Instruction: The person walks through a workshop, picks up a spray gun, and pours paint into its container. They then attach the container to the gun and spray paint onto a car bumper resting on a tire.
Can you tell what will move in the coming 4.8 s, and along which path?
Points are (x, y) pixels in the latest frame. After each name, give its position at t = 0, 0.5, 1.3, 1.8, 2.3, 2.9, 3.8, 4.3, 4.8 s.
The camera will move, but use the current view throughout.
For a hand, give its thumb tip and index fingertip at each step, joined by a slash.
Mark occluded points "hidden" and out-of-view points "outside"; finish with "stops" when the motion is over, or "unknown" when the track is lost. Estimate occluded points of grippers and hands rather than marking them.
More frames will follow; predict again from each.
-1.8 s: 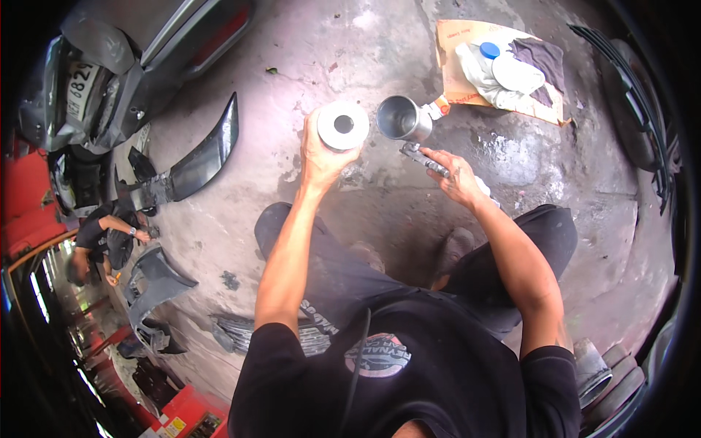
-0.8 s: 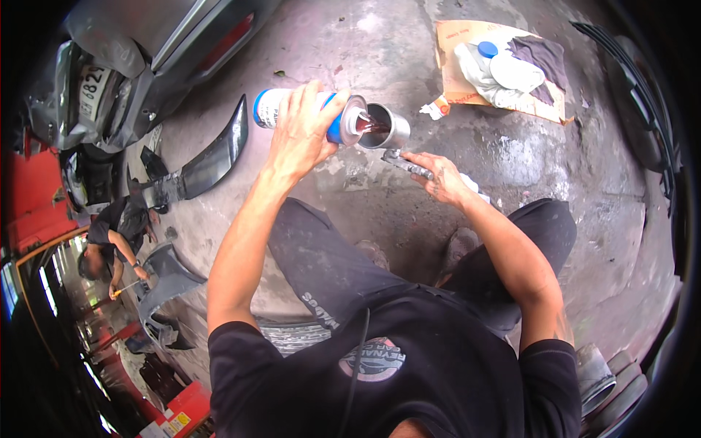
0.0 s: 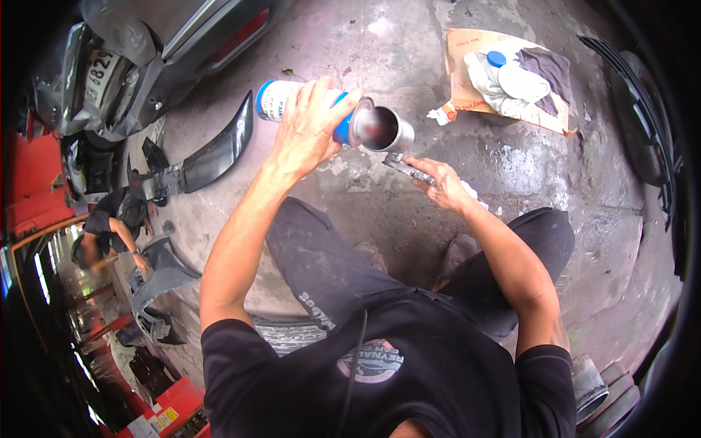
metal spray gun with cup: (402, 165) (402, 166) (401, 165) (401, 165) (401, 164) (431, 154) (455, 169) stops
blue and white paint can: (313, 111) (314, 108) (316, 105) (315, 104) (330, 109) (372, 92) (380, 62) stops
small blue cap: (496, 59) (496, 59) (496, 59) (496, 59) (496, 59) (496, 59) (496, 59) (485, 43) (363, 48)
left hand: (332, 139)/(359, 92) (332, 139)/(360, 92) (330, 130)/(361, 91) (331, 131)/(363, 91) (340, 139)/(353, 85) (388, 93)/(356, 68) (473, 67)/(479, 55) (487, 55)/(486, 35) (371, 57)/(365, 43)
right hand: (421, 181)/(407, 160) (427, 184)/(406, 161) (430, 185)/(405, 160) (429, 186)/(404, 160) (429, 184)/(405, 158) (441, 174)/(435, 146) (456, 192)/(460, 160) (460, 193)/(465, 169) (455, 194)/(458, 164)

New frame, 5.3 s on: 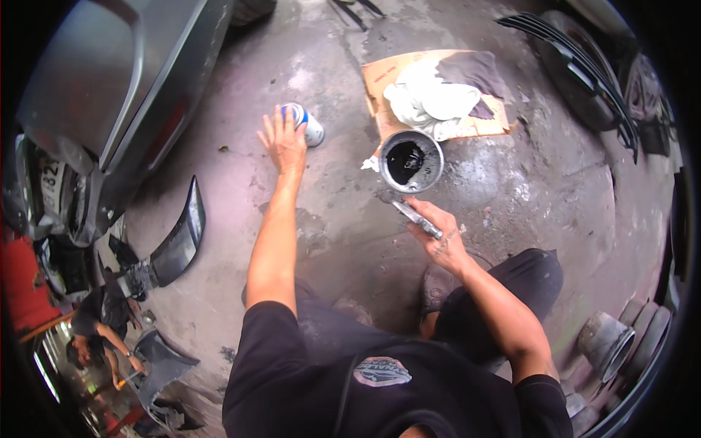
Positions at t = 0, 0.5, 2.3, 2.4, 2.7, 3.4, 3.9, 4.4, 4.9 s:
metal spray gun with cup: (406, 209) (465, 197) hidden hidden hidden hidden hidden hidden hidden
left hand: (300, 127)/(286, 110) (447, 122)/(453, 93) unknown
right hand: (410, 229)/(406, 200) (460, 221)/(467, 190) unknown

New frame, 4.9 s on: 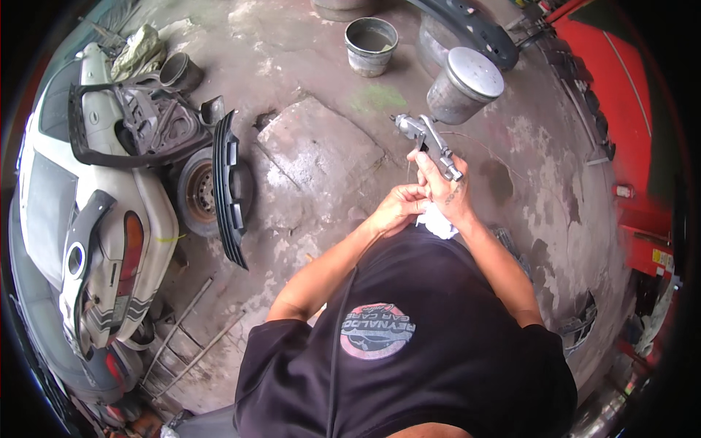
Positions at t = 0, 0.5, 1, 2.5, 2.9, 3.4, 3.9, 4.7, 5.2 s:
metal spray gun with cup: (427, 136) (425, 144) (435, 144) (435, 69) (432, 48) (436, 63) (432, 77) (440, 79) (438, 51)
round silver-white cup lid: (475, 72) (466, 85) (483, 94) (459, 27) (477, 23) (488, 47) (476, 71) (494, 75) (497, 51)
left hand: (428, 205)/(434, 197) (425, 206)/(429, 201) (430, 207)/(434, 204) (438, 126)/(441, 125) (424, 105)/(429, 105) (415, 56)/(421, 54) (430, 80)/(449, 83) (434, 77)/(452, 80) (407, 39)/(416, 41)
right hand: (419, 161)/(417, 158) (419, 164)/(418, 152) (426, 165)/(424, 167) (433, 80)/(431, 77) (424, 55)/(425, 58) (423, 65)/(425, 71) (415, 95)/(421, 91) (423, 92)/(426, 89) (421, 48)/(423, 53)

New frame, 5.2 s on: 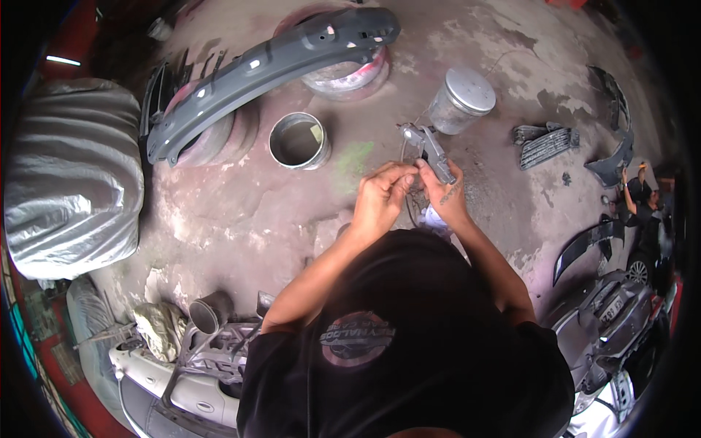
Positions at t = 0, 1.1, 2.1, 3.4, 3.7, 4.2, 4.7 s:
metal spray gun with cup: (430, 147) (414, 141) (386, 119) (328, 123) (385, 110) (357, 126) (391, 109)
round silver-white cup lid: (470, 89) (453, 84) (429, 71) (359, 102) (420, 106) (389, 104) hidden
left hand: (414, 181)/(420, 171) (409, 201)/(414, 198) (379, 175)/(382, 177) (289, 207)/(294, 200) (273, 228)/(274, 217) (275, 223)/(273, 215) (275, 218)/(273, 211)
right hand: (421, 165)/(419, 160) (401, 155)/(402, 165) (372, 131)/(378, 133) (325, 131)/(331, 130) (372, 110)/(371, 120) (351, 129)/(353, 133) (379, 109)/(382, 113)

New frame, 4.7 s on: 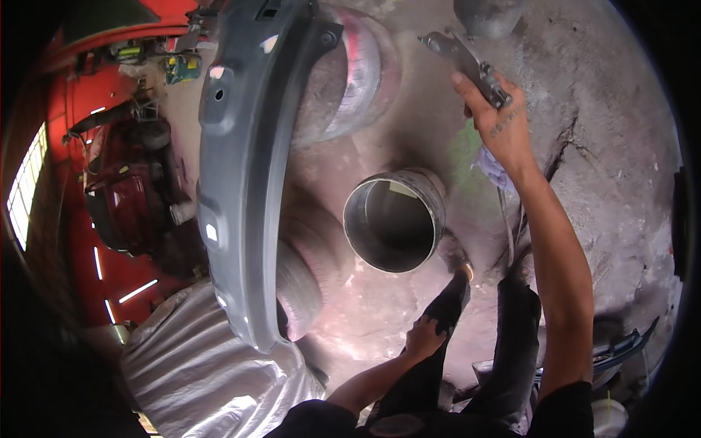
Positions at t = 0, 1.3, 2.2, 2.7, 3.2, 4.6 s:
metal spray gun with cup: (467, 60) (387, 333) (350, 341) (341, 359) (348, 362) (331, 378)
round silver-white cup lid: hidden (359, 281) (326, 293) (347, 318) (378, 437) (341, 376)
left hand: (444, 333)/(436, 323) (435, 387)/(428, 355) (406, 367)/(406, 339) (408, 364)/(408, 337) (403, 377)/(404, 349) (365, 400)/(364, 379)
right hand: (452, 82)/(460, 84) (394, 356)/(394, 328) (358, 355)/(362, 334) (344, 375)/(345, 358) (335, 373)/(353, 366) (325, 388)/(335, 376)

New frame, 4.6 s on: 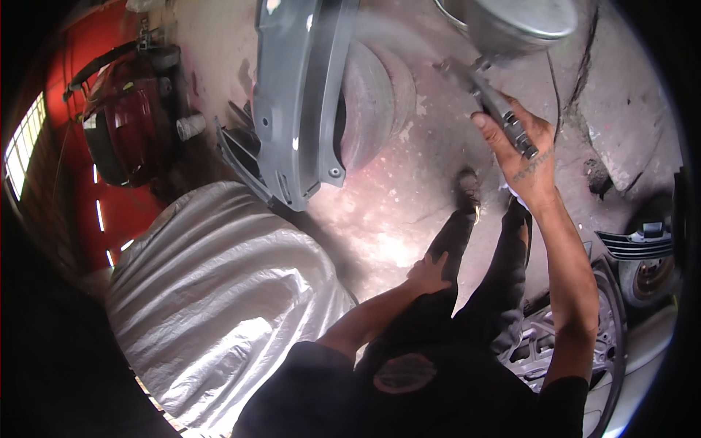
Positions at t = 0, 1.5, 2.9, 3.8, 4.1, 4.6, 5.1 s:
metal spray gun with cup: (485, 93) (401, 238) (350, 299) (340, 245) (340, 277) (342, 223) (316, 243)
round silver-white cup lid: (528, 13) (427, 192) (357, 304) (328, 236) (326, 316) (326, 209) (284, 234)
left hand: (448, 287)/(444, 252) (451, 297)/(449, 272) (405, 347)/(410, 339) (402, 248)/(405, 240) (398, 226)/(401, 217) (400, 234)/(403, 225) (402, 227)/(405, 217)
right hand: (473, 126)/(485, 104) (395, 257)/(403, 238) (346, 306)/(352, 299) (342, 252)/(343, 246) (338, 269)/(345, 266) (343, 228)/(345, 223) (318, 248)/(320, 242)

